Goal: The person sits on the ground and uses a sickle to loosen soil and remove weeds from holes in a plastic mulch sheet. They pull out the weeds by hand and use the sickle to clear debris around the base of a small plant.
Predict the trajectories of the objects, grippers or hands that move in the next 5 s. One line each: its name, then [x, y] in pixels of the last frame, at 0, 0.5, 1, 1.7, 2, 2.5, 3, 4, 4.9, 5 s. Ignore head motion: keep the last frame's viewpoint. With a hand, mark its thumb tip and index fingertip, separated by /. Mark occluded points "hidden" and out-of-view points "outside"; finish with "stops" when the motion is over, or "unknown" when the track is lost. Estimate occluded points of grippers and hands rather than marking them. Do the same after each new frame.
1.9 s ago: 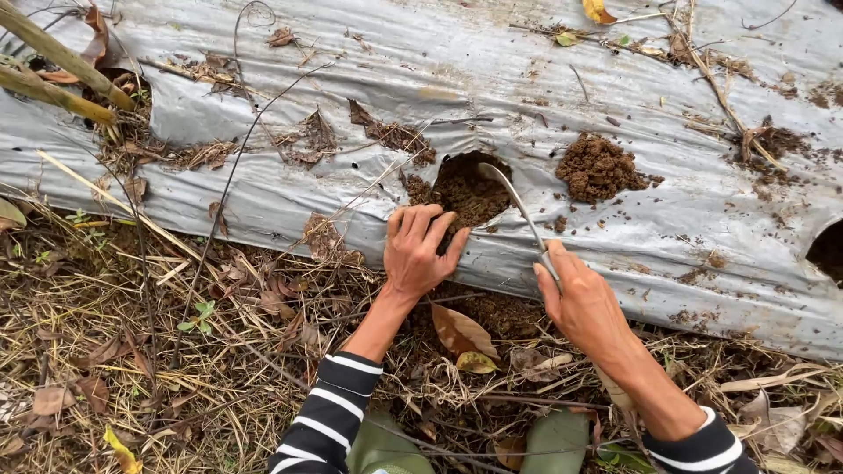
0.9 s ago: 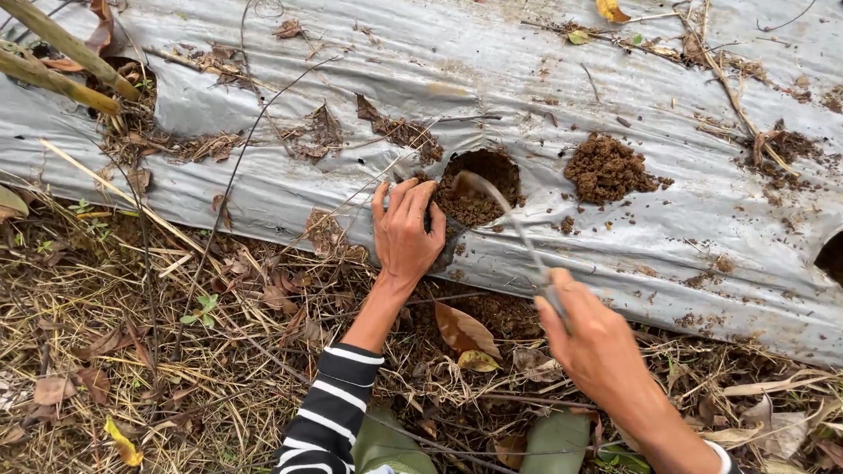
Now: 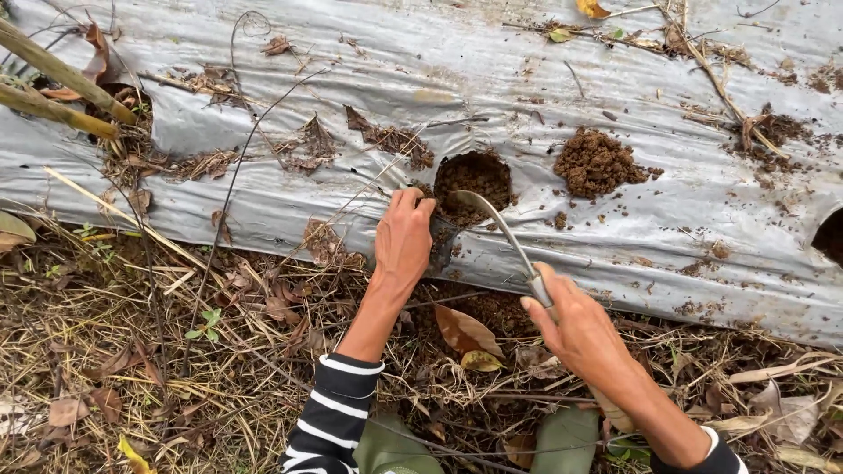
curved sickle with wooden handle: [529, 267] [562, 275] [548, 261] [555, 234] [561, 255] [513, 236] [535, 244] [520, 240] [561, 283] [535, 289]
left hand: [422, 212]/[430, 198] [449, 214]/[450, 201] [457, 225]/[455, 224] [459, 229]/[453, 224] [458, 231]/[451, 221] [454, 224]/[449, 222] [452, 223]/[447, 220] [447, 221]/[445, 223] [442, 229]/[444, 228] [444, 231]/[444, 230]
right hand: [532, 299]/[531, 275] [573, 321]/[576, 303] [545, 290]/[556, 307] [548, 265]/[560, 286] [562, 294]/[577, 304] [514, 259]/[527, 271] [535, 272]/[552, 284] [522, 267]/[535, 279] [562, 313]/[586, 320] [546, 314]/[569, 319]

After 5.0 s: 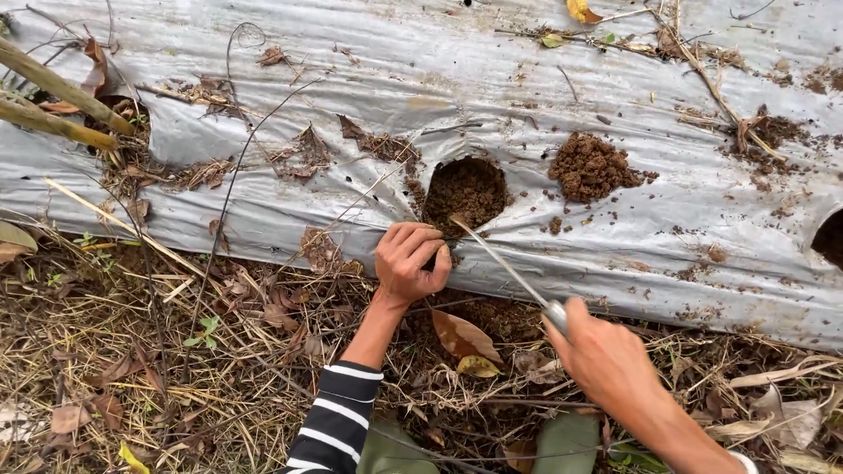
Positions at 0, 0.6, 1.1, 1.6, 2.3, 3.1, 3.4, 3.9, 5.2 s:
curved sickle with wooden handle: [541, 300] [558, 279] [604, 252] [602, 252] [614, 250] [630, 252] [656, 254] [695, 264] [589, 254]
left hand: [445, 244]/[446, 243] [445, 235]/[441, 237] [487, 207]/[473, 181] [487, 209]/[472, 190] [487, 209]/[471, 196] [479, 213]/[465, 201] [477, 200]/[448, 203] [468, 187]/[443, 191] [471, 236]/[460, 217]
right hand: [553, 325]/[577, 330] [556, 304]/[567, 315] [590, 277]/[597, 298] [592, 276]/[595, 292] [601, 276]/[604, 297] [617, 280]/[618, 290] [632, 281]/[639, 303] [667, 292]/[670, 319] [593, 309]/[592, 281]

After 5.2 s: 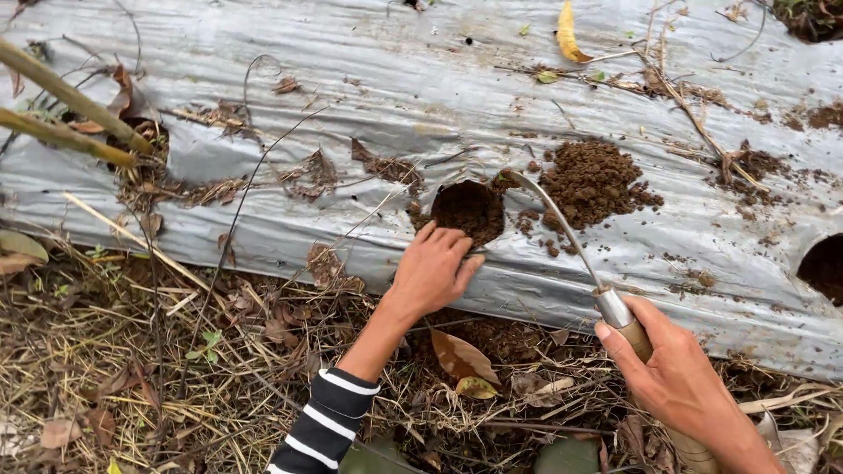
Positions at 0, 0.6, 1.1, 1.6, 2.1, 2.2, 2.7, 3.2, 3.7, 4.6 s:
curved sickle with wooden handle: [597, 280] [595, 263] [567, 319] [541, 318] [512, 307] [507, 291] [489, 317] [480, 319] [496, 307] [505, 303]
left hand: [482, 260]/[469, 241] [472, 286]/[480, 247] [469, 304]/[488, 277] [466, 303]/[494, 279] [459, 311]/[462, 268] [461, 319]/[462, 269] [462, 303]/[440, 260] [462, 305]/[442, 263] [460, 302]/[455, 258] [469, 287]/[463, 255]
right hand: [602, 333]/[599, 306] [605, 306]/[619, 318] [553, 349]/[551, 367] [524, 341]/[520, 358] [506, 330]/[505, 345] [499, 313]/[504, 329] [487, 336]/[490, 348] [475, 343]/[487, 351] [491, 330]/[498, 340] [489, 325]/[506, 340]

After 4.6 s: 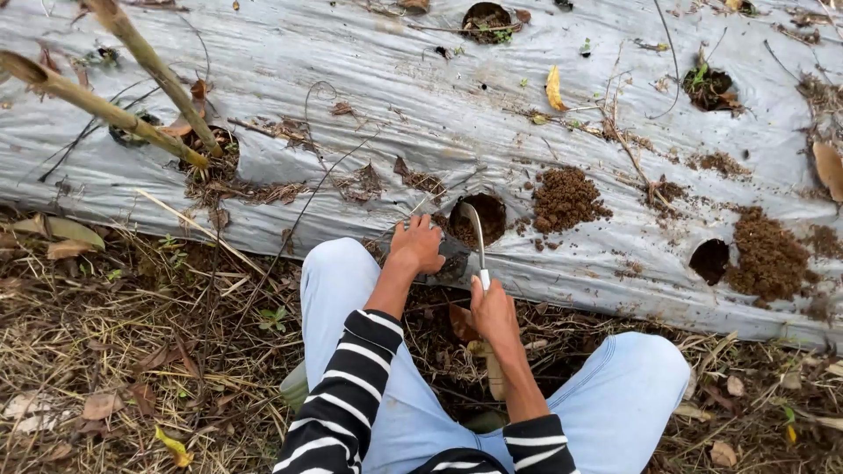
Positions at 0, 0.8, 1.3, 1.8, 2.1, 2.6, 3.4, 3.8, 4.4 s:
curved sickle with wooden handle: [482, 262] [521, 265] [538, 254] [552, 263] [542, 276] [535, 289] [502, 286] [506, 294] [488, 271]
left hand: [440, 256]/[432, 231] [453, 261]/[449, 237] [459, 268]/[454, 238] [458, 264]/[455, 239] [458, 265]/[455, 245] [462, 271]/[454, 250] [453, 273]/[445, 253] [446, 275]/[446, 251] [433, 276]/[436, 243]
right hand: [473, 279]/[480, 294] [510, 280]/[527, 298] [530, 272]/[561, 291] [555, 291]/[563, 302] [528, 294]/[536, 310] [531, 299]/[531, 324] [493, 298]/[499, 323] [505, 302]/[511, 330] [485, 280]/[488, 312]

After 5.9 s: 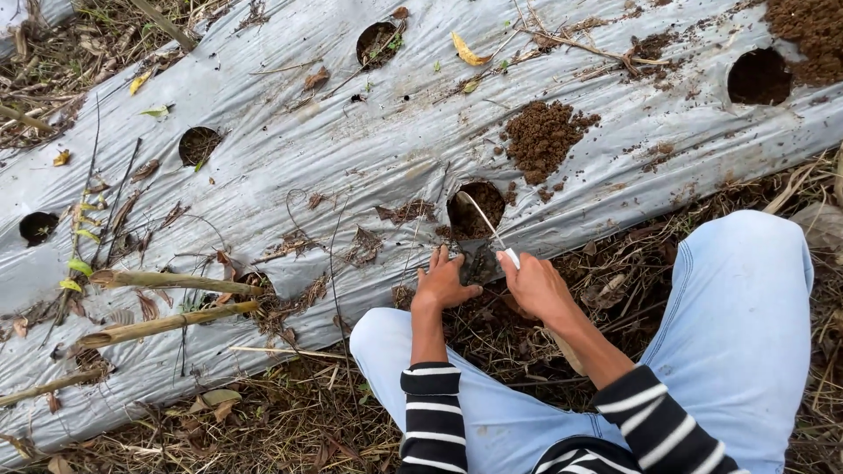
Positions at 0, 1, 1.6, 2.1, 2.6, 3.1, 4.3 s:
curved sickle with wooden handle: [503, 244] [504, 236] [521, 243] [504, 243] [499, 239] [509, 244] [531, 230]
left hand: [480, 291]/[461, 256] [470, 285]/[449, 252] [470, 285]/[449, 254] [471, 285]/[449, 256] [473, 283]/[451, 255] [471, 281]/[449, 253] [453, 250]/[447, 230]
right hand: [499, 253]/[515, 276] [499, 247]/[520, 266] [523, 253]/[535, 279] [500, 257]/[518, 277] [497, 251]/[514, 275] [509, 254]/[524, 282] [534, 240]/[550, 260]

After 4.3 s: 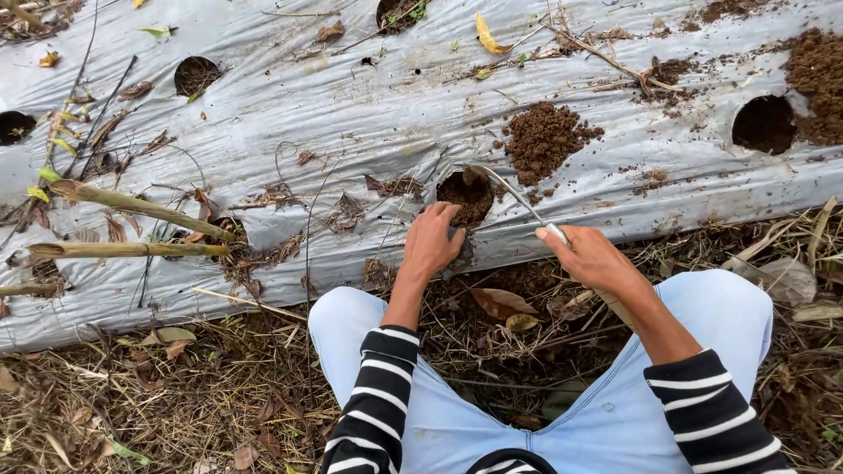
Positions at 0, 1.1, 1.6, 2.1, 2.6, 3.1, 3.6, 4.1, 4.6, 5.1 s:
curved sickle with wooden handle: [543, 220] [558, 226] [551, 221] [549, 224] [561, 223] [630, 207] [603, 201] [558, 197] [502, 204] [503, 203]
left hand: [461, 230]/[458, 208] [474, 205]/[460, 197] [471, 205]/[459, 204] [471, 209]/[462, 206] [466, 192]/[452, 199] [551, 143]/[539, 141] [547, 168]/[552, 138] [472, 201]/[469, 177] [471, 214]/[465, 198] [467, 214]/[460, 204]
right hand: [545, 230]/[557, 253] [560, 240]/[565, 264] [552, 233]/[559, 255] [550, 234]/[556, 256] [561, 233]/[565, 258] [621, 217]/[602, 247] [597, 212]/[585, 237] [543, 211]/[554, 234] [493, 218]/[508, 235] [495, 219]/[508, 233]

